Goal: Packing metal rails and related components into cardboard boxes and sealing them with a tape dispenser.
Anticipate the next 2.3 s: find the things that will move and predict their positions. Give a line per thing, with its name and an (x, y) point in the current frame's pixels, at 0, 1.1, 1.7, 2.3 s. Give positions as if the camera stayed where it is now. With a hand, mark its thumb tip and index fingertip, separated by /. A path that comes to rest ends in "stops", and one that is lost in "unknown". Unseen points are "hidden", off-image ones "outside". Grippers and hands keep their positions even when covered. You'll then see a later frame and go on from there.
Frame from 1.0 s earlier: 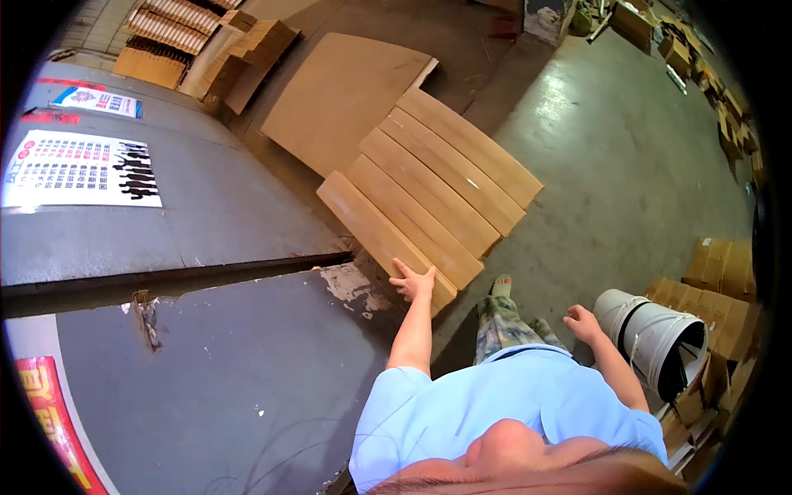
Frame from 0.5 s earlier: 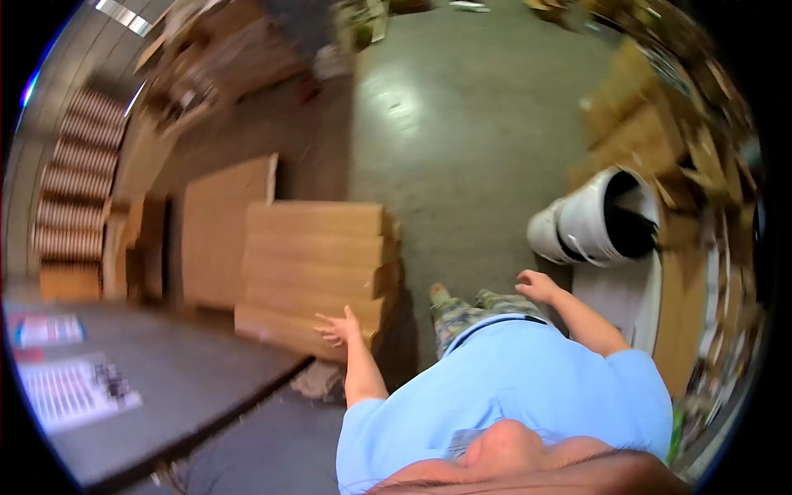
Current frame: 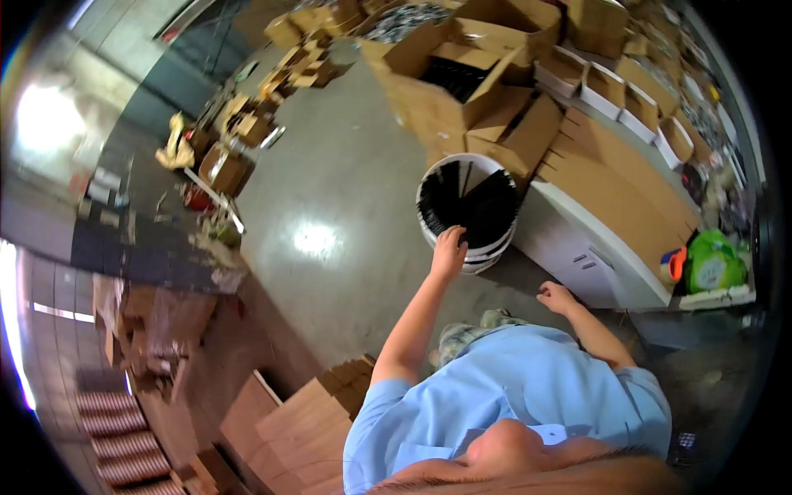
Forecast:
bundle of thin black metal rails: hidden (490, 166) (590, 124) (615, 202)
left hand: (463, 246)/(460, 230) (495, 166)/(494, 164) (567, 78)/(563, 85) (449, 113)/(433, 108)
right hand: (536, 301)/(540, 292) (581, 249)/(581, 247) (606, 165)/(609, 160) (618, 214)/(625, 199)

